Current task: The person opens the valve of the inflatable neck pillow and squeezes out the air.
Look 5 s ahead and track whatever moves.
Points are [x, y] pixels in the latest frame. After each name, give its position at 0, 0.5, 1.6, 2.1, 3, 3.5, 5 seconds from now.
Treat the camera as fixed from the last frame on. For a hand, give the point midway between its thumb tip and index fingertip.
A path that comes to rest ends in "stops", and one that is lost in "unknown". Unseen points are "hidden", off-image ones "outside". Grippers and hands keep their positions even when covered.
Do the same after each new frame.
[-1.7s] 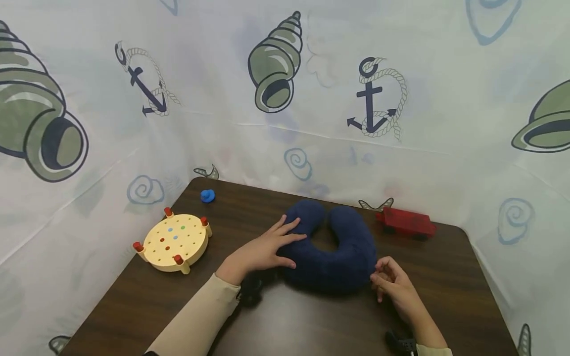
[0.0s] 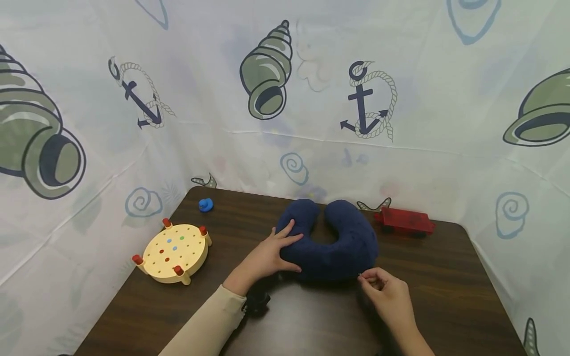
left hand: [294, 251] [295, 247] [294, 239] [294, 239] [305, 256] [298, 253] [309, 261]
right hand: [351, 279] [328, 280] [285, 270] [283, 267] [332, 257] [327, 256] [321, 261]

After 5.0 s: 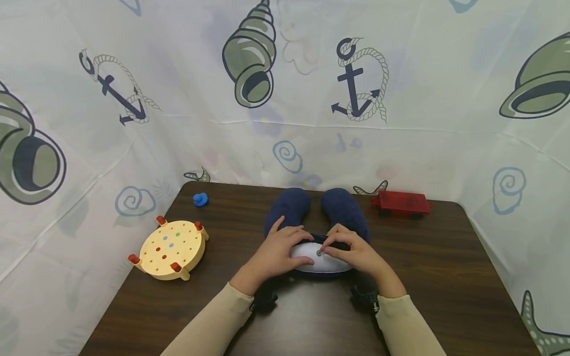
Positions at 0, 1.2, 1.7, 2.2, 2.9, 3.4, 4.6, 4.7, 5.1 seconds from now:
left hand: [306, 250] [307, 252] [307, 254] [307, 254] [307, 255] [306, 256] [295, 238] stops

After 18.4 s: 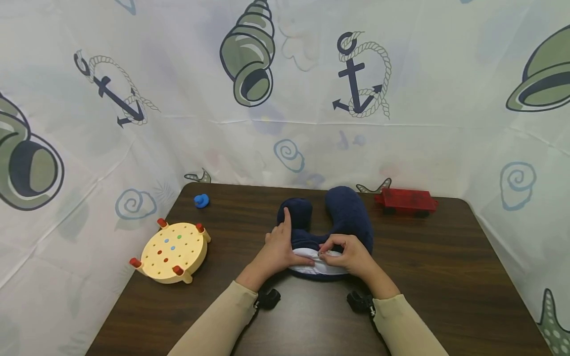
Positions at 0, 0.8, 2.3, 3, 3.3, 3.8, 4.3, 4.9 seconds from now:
left hand: [294, 234] [296, 233] [302, 238] [300, 238] [298, 234] [297, 234] [301, 245] [301, 236]

